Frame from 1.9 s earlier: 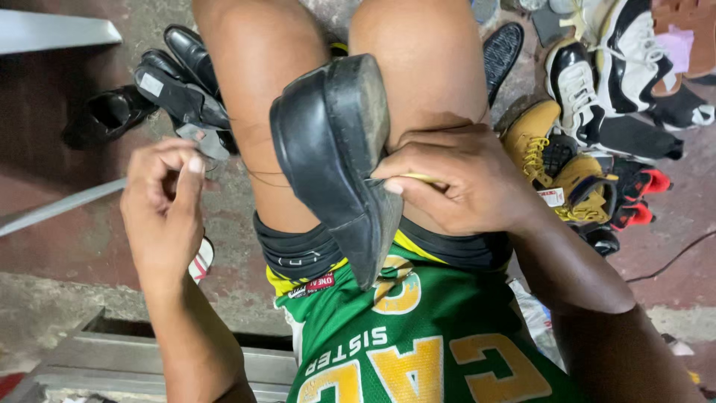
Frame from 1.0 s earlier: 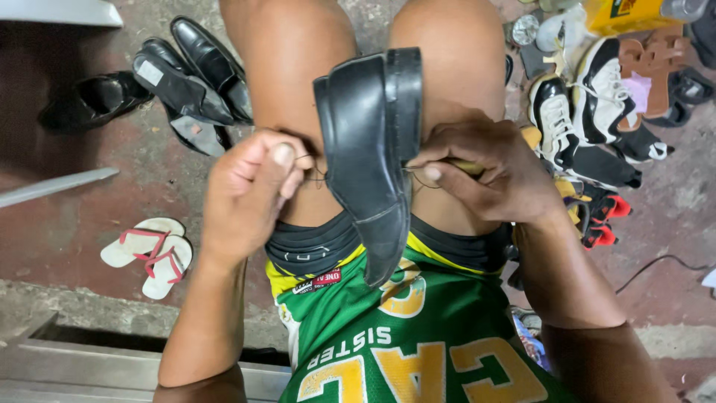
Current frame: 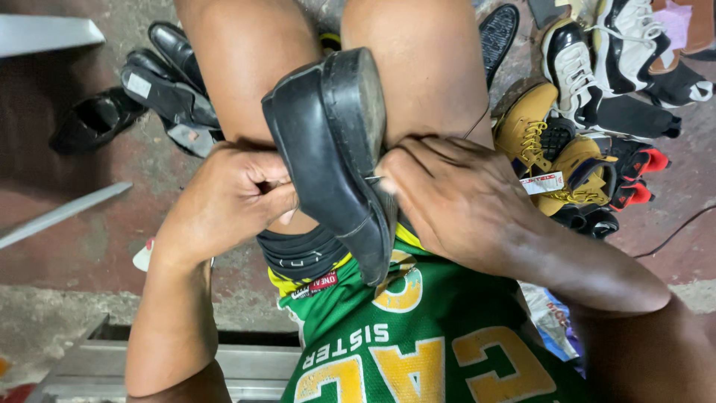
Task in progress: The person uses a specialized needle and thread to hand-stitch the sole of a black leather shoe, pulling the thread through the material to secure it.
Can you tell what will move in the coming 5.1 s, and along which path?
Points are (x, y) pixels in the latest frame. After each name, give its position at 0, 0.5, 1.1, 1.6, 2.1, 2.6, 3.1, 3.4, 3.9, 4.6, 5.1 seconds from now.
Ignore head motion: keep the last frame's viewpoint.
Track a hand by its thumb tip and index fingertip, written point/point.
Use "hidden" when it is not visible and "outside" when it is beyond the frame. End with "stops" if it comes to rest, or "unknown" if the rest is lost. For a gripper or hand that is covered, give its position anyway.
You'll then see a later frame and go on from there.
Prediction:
black leather shoe: (332, 157) (331, 162) (329, 149) (342, 143) (332, 144) (335, 143) (338, 139) (324, 141) (331, 159) (330, 150) (324, 150)
stitching awl with wooden handle: (405, 179) (423, 174) (464, 169) (403, 193) (460, 197) (455, 198) (450, 199) (452, 180) (428, 182) (417, 180) (421, 180)
black thread: (479, 121) (392, 171) (394, 173) (399, 185) (411, 208) (438, 125) (440, 96) (422, 94) (422, 109) (428, 102) (417, 130)
left hand: (307, 191)/(301, 194) (294, 186)/(298, 181) (339, 214)/(316, 195) (335, 195)/(323, 184) (382, 224)/(372, 147) (413, 246)/(376, 140) (352, 221)/(314, 177) (280, 144)/(278, 119) (317, 186)/(324, 173) (257, 161)/(207, 203) (299, 171)/(292, 157)
right hand: (385, 186)/(395, 176) (378, 201)/(439, 178) (409, 187)/(465, 174) (385, 183)/(381, 156) (426, 215)/(426, 209) (633, 36)/(635, 26) (432, 200)/(416, 167) (461, 190)/(446, 150) (412, 186)/(420, 171) (360, 215)/(397, 119) (385, 231)/(413, 109)

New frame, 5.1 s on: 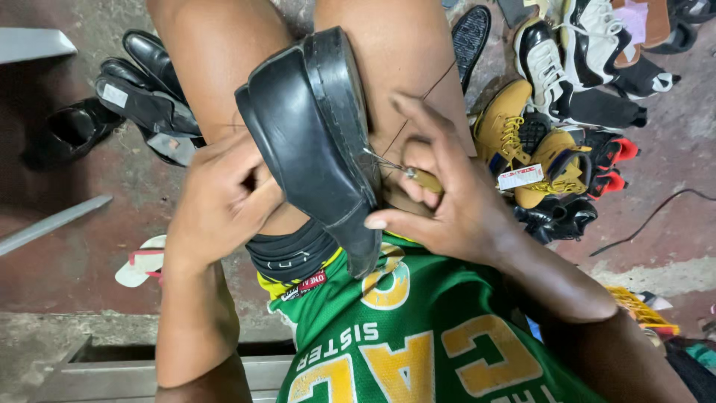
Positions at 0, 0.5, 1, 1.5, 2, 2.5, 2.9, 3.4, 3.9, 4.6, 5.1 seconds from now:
black leather shoe: (312, 146) (321, 142) (325, 147) (324, 151) (331, 160) (317, 180) (316, 196) (316, 192) (318, 185) (311, 168) (329, 154)
stitching awl with wooden handle: (411, 172) (416, 165) (485, 145) (442, 121) (451, 129) (528, 127) (374, 235) (350, 226) (392, 164) (365, 170) (418, 140)
black thread: (405, 121) (445, 95) (451, 138) (461, 58) (474, 78) (457, 107) (442, 130) (442, 130) (442, 130) (442, 130) (286, 205)
left hand: (287, 168)/(280, 153) (299, 163)/(264, 178) (309, 194)/(304, 182) (324, 188)/(321, 174) (280, 163)/(300, 165) (258, 184)/(265, 111) (252, 192)/(281, 122) (264, 196)/(287, 136) (327, 214)/(318, 150) (328, 196)/(312, 150) (274, 178)/(282, 161)
right hand: (376, 224)/(400, 101) (382, 207)/(388, 137) (516, 116)/(487, 136) (424, 127)/(424, 148) (449, 105)/(441, 136) (518, 121)/(504, 101) (381, 237)/(353, 226) (365, 231)/(322, 213) (400, 173)/(364, 156) (357, 173)/(342, 161) (382, 157)/(385, 150)

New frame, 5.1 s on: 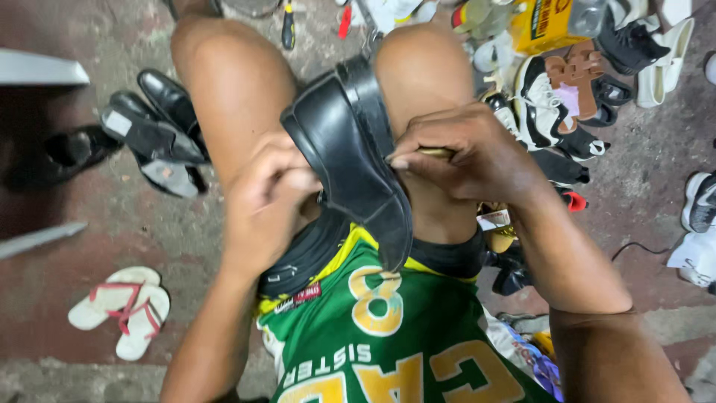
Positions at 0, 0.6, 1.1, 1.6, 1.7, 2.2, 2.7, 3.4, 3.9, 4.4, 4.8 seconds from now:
black leather shoe: (350, 162) (345, 165) (336, 162) (322, 155) (327, 158) (334, 158) (331, 163) (338, 150) (339, 148) (341, 142) (346, 141)
stitching awl with wooden handle: (427, 152) (420, 156) (407, 163) (392, 167) (394, 169) (402, 166) (425, 156) (450, 174) (445, 176) (419, 199) (437, 112)
black thread: (317, 196) (301, 177) (288, 161) (435, 119) (441, 118) (428, 124) (403, 141) (420, 130) (429, 129) (444, 104) (360, 177)
left hand: (302, 178)/(308, 166) (326, 182)/(332, 162) (259, 157)/(276, 163) (301, 174)/(298, 190) (307, 174)/(304, 194) (310, 181)/(312, 182) (317, 185)/(310, 193) (393, 181)/(405, 154) (392, 186)/(399, 165) (360, 183)/(358, 175) (331, 200)/(319, 179)
right hand: (396, 166)/(399, 159) (394, 167)/(392, 159) (392, 166)/(383, 160) (382, 177)/(373, 161) (387, 177)/(375, 161) (393, 172)/(388, 161) (394, 179)/(444, 158) (413, 185)/(464, 179) (409, 193)/(456, 183) (412, 200)/(423, 196) (422, 140)/(419, 95)

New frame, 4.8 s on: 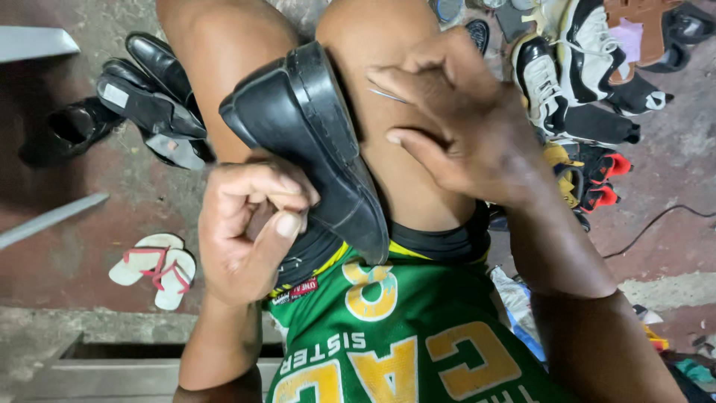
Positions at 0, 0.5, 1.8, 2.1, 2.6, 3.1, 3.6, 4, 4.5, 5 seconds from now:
black leather shoe: (308, 148) (305, 150) (289, 160) (295, 162) (298, 160) (303, 158) (306, 158) (303, 162) (318, 150) (314, 142)
stitching awl with wooden handle: (416, 104) (436, 160) (366, 159) (411, 164) (370, 189) (358, 179) (422, 210) (410, 237) (582, 47) (398, 208)
black thread: (302, 213) (286, 197) (329, 164) (341, 168) (336, 179) (325, 172) (368, 198) (356, 234) (410, 132) (412, 112)
left hand: (292, 219)/(277, 196) (257, 211)/(250, 179) (301, 195)/(255, 174) (309, 195)/(272, 171) (322, 197)/(286, 172) (328, 196)/(294, 166) (303, 223)/(287, 190) (366, 231)/(345, 157) (402, 249)/(325, 138) (397, 232)/(333, 137)
right hand: (401, 136)/(390, 86) (397, 148)/(395, 124) (367, 173)/(372, 161) (384, 178)/(381, 163) (360, 207)/(357, 198) (353, 182)/(348, 165) (400, 222)/(400, 217) (382, 244)/(383, 233) (573, 38)/(575, 22) (403, 204)/(392, 180)

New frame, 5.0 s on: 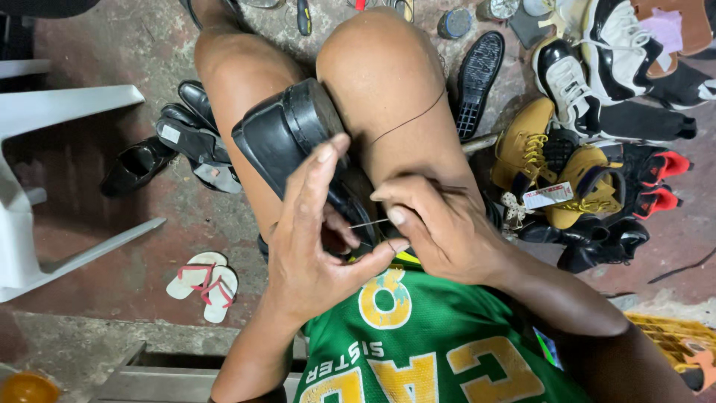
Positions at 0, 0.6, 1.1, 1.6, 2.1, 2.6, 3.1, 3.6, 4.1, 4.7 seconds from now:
black leather shoe: (302, 162) (310, 174) (310, 174) (308, 174) (299, 180) (303, 185) (300, 196) (308, 205) (309, 195) (318, 176)
stitching awl with wooden handle: (396, 218) (392, 190) (394, 189) (395, 184) (430, 205) (447, 161) (435, 179) (400, 183) (391, 166) (371, 170)
black thread: (397, 127) (386, 134) (369, 152) (250, 198) (389, 144) (393, 180) (416, 155) (444, 124) (434, 121) (424, 114)
left hand: (389, 241)/(313, 157) (297, 206)/(267, 218) (311, 215)/(313, 209) (189, 199)/(183, 221) (293, 209)/(291, 208) (294, 220)/(297, 211) (304, 224)/(301, 213) (326, 228)/(314, 199) (337, 211)/(327, 181) (364, 207)/(359, 179)
right hand: (401, 215)/(389, 192) (344, 223)/(362, 146) (346, 216)/(358, 146) (347, 217)/(365, 145) (401, 236)/(398, 140) (414, 170)/(422, 160) (405, 193)/(410, 185) (372, 193)/(382, 201) (363, 171)/(366, 184) (345, 179)/(350, 188)

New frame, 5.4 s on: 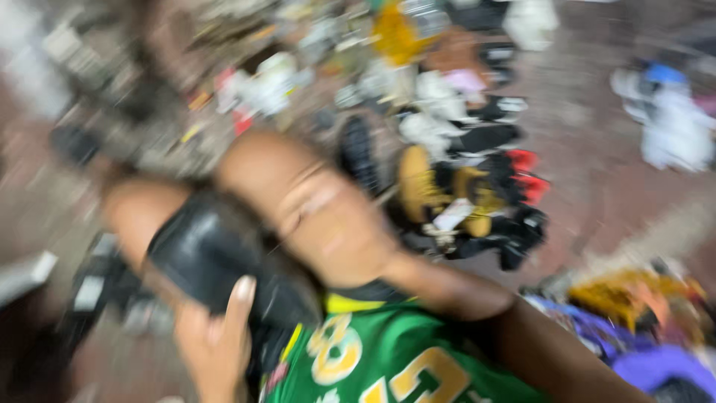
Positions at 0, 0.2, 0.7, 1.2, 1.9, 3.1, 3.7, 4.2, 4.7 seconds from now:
black leather shoe: (229, 263) (230, 298) (230, 307) (232, 304) (226, 293) (229, 283) (248, 259) (258, 255) (241, 268)
stitching awl with wooden handle: (311, 207) (357, 188) (263, 306) (229, 327) (244, 296) (259, 276) (300, 213) (308, 219) (297, 239)
black thread: (229, 276) (205, 313) (205, 313) (205, 313) (205, 313) hidden (133, 309) (180, 314) (223, 319)
left hand: (244, 282)/(228, 265) (178, 317)/(142, 267) (169, 328)/(183, 261) (181, 330)/(191, 264) (194, 316)/(207, 265) (252, 312)/(230, 277) (51, 347)/(80, 338) (235, 281)/(229, 279) (201, 297)/(222, 292)
right hand: (312, 202)/(282, 209) (356, 172)/(334, 167) (275, 303)/(240, 309) (248, 321)/(203, 331) (262, 296)/(217, 301) (269, 283)/(241, 279) (286, 238)/(279, 234) (298, 237)/(294, 229) (295, 255)/(278, 252)

